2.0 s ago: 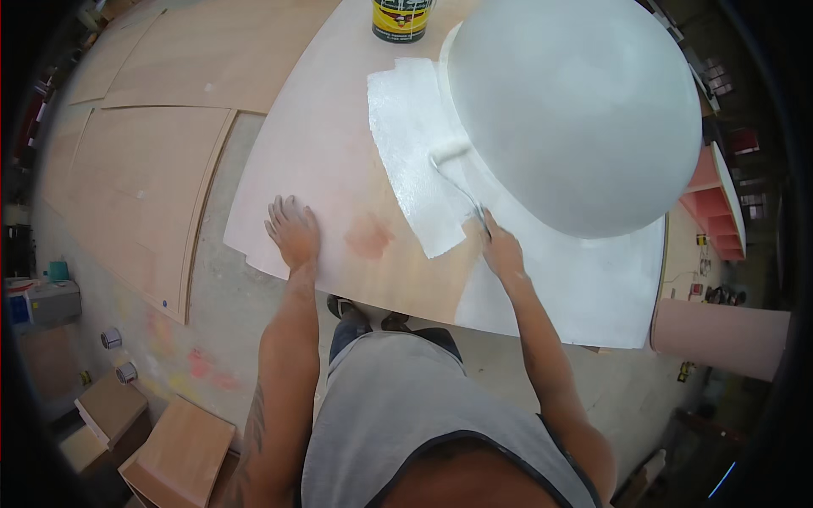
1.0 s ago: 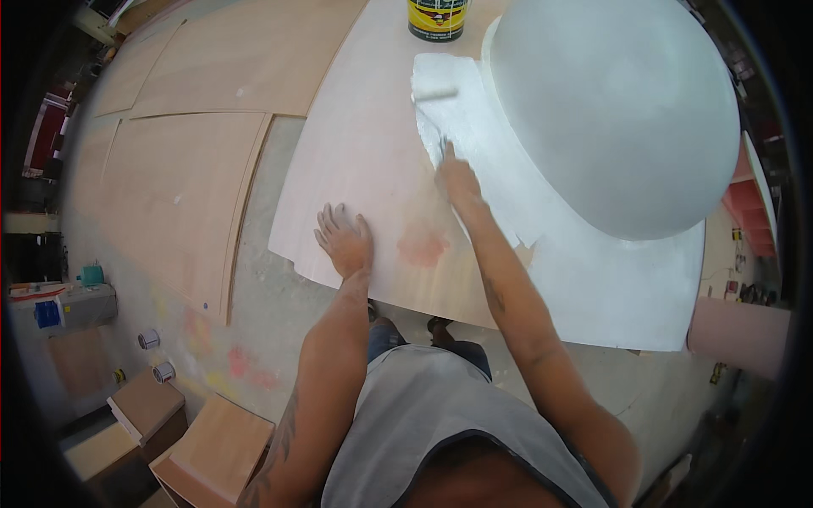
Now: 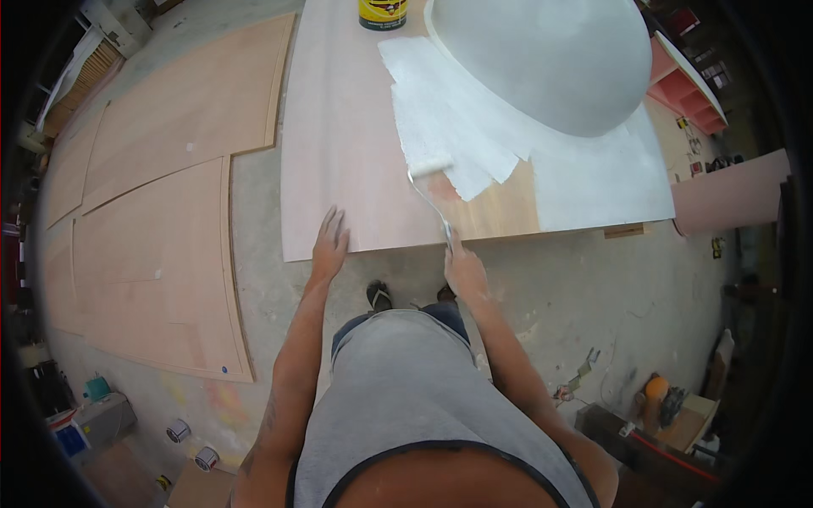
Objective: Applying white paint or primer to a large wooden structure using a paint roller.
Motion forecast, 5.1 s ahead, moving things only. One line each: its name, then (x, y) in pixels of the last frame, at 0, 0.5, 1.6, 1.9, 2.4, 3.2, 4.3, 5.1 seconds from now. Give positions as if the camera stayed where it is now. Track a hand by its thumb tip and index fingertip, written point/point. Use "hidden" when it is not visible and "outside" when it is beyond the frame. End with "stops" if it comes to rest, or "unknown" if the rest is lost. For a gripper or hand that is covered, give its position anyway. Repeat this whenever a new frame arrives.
small paint roller: (429, 201) (430, 185) (498, 116) (431, 48) (480, 111) (437, 52) (496, 122) (439, 72)
left hand: (344, 233)/(340, 213) (340, 352)/(343, 352) (375, 170)/(356, 158) stops
right hand: (448, 251)/(456, 227) (444, 231)/(452, 208) (538, 145)/(533, 134) (446, 68)/(446, 72) (512, 137)/(508, 126) (459, 70)/(458, 74) (544, 145)/(536, 135) (470, 96)/(468, 91)

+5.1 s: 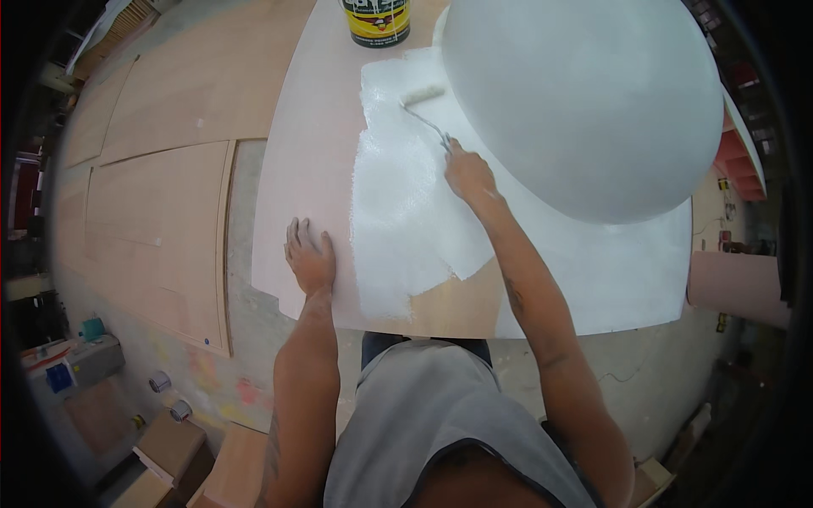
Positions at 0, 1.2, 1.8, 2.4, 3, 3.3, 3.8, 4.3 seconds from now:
small paint roller: (422, 119) (443, 186) (549, 304) (520, 289) (428, 282) (535, 331) (466, 335) (399, 323)
left hand: (324, 235)/(305, 220) (324, 228)/(306, 214) (321, 229)/(303, 215) (318, 229)/(300, 214) (321, 228)/(304, 214) (318, 227)/(301, 214) (312, 231)/(304, 219) (288, 282)/(287, 269)
right hand: (454, 158)/(457, 146) (470, 233)/(471, 216) (592, 331)/(590, 313) (569, 312)/(565, 295) (495, 303)/(485, 285) (581, 338)/(573, 323) (531, 340)/(520, 326) (461, 331)/(449, 314)

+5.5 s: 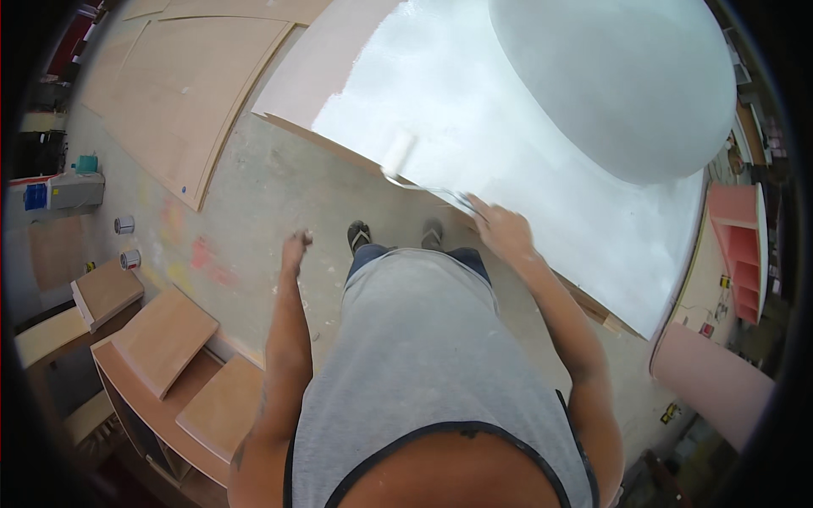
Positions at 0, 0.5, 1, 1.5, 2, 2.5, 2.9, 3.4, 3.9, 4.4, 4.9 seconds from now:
small paint roller: (419, 187) (463, 204) (413, 164) (485, 192) (421, 134) (522, 189) (407, 90) (508, 211) (344, 145) (410, 1) outside
left hand: (307, 231)/(313, 235) (353, 316)/(356, 314) (344, 280)/(347, 278) (352, 277)/(353, 272) (351, 286)/(353, 281) (346, 249)/(349, 245) (343, 250)/(346, 246) (323, 253)/(324, 256) (272, 181)/(275, 185) (234, 186)/(241, 188) (218, 217)/(223, 216)
right hand: (480, 216)/(474, 196) (514, 230)/(506, 209) (470, 189)/(464, 171) (537, 221)/(531, 202) (478, 161)/(472, 145) (565, 222)/(562, 203) (455, 123)/(451, 110) (528, 271)/(533, 256) (318, 192)/(322, 185) (399, 19)/(395, 19) (415, 3)/(411, 6)

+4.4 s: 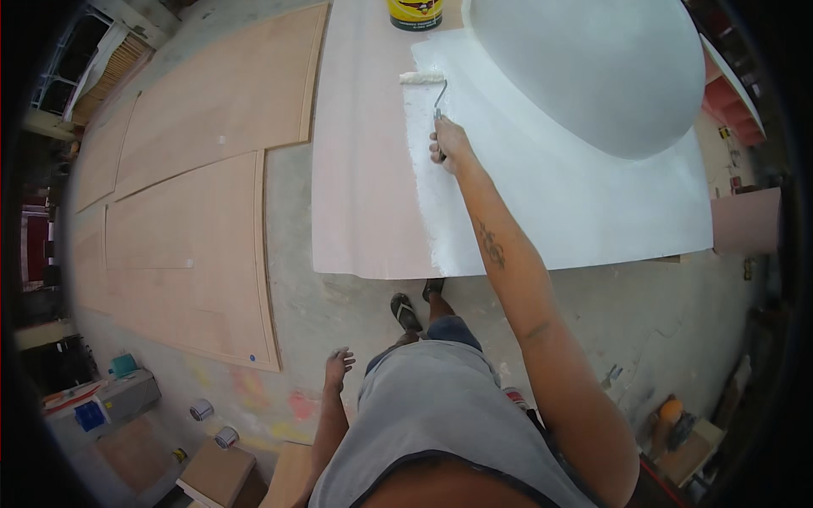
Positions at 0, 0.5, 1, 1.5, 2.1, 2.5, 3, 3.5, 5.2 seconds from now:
small paint roller: (440, 97) (440, 69) (445, 291) (401, 95) (415, 124) (430, 306) (422, 208) (452, 312) (449, 272)
left hand: (345, 351)/(349, 348) (341, 384)/(341, 380) (286, 288)/(290, 288) (312, 357)/(318, 357) (304, 364)/(307, 358) (277, 252)/(283, 250) (298, 303)/(304, 302) (284, 298)/(290, 295) (325, 316)/(332, 313)
right hand: (440, 122)/(434, 123) (435, 94)/(429, 97) (437, 351)/(445, 330) (403, 122)/(403, 127) (411, 158)/(416, 151) (414, 365)/(426, 349) (413, 274)/(426, 259) (438, 370)/(448, 355) (441, 324)/(451, 305)

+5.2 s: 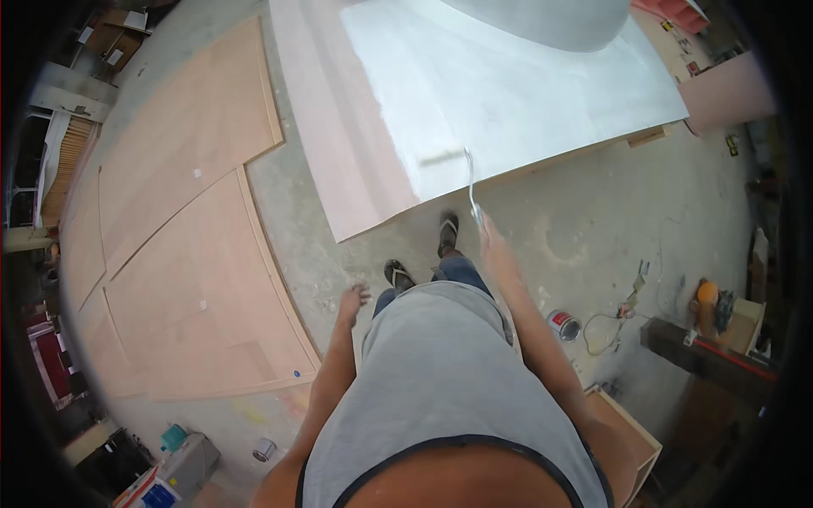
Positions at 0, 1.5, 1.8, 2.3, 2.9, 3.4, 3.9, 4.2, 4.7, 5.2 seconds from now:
small paint roller: (470, 178) (413, 20) (479, 141) (509, 157) (425, 1) (523, 150) (488, 64) (491, 51) (523, 178) (428, 57)
left hand: (359, 288)/(363, 284) (366, 320)/(366, 315) (357, 307)/(358, 304) (384, 272)/(387, 271) (397, 296)/(393, 293) (393, 268)/(394, 271) (408, 257)/(409, 258) (397, 294)/(401, 295) (388, 346)/(390, 343) (338, 298)/(343, 293)
right hand: (481, 228)/(483, 210) (415, 45)/(416, 46) (489, 192)/(492, 173) (518, 204)/(520, 189) (430, 22)/(427, 27) (550, 205)/(545, 185) (498, 102)/(497, 95) (499, 82)/(498, 79) (542, 229)/(539, 211) (421, 107)/(428, 104)

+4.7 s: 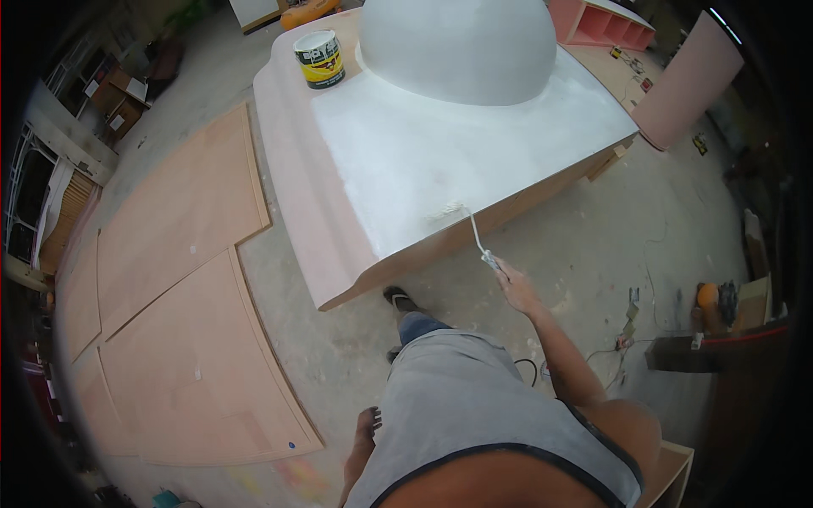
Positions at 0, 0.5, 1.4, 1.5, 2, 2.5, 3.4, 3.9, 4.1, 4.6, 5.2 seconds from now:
small paint roller: (474, 229) (379, 135) (281, 136) (286, 139) (335, 75) (354, 67) (346, 69) (339, 61) (342, 53) (330, 41) (344, 42)
yellow and black paint can: (320, 60) (320, 60) (320, 60) (320, 60) (320, 60) (327, 48) (321, 46) (315, 40) (317, 39) (336, 48) (352, 58)
left hand: (375, 406)/(378, 404) (322, 359)/(328, 356) (224, 344)/(228, 345) (219, 335)/(223, 336) (207, 204)/(213, 208) (251, 107)/(256, 112) (298, 68)/(313, 48) (304, 53)/(313, 33) (311, 52)/(319, 33) (332, 59)/(342, 40) (346, 82)/(347, 65)
right hand: (498, 271)/(495, 256) (377, 180)/(384, 176) (263, 166)/(263, 178) (269, 160)/(268, 172) (307, 93)/(313, 94) (325, 70)/(340, 73) (317, 73)/(334, 77) (307, 67)/(322, 70) (310, 65)/(325, 67) (316, 61)/(328, 60) (342, 48)/(348, 53)

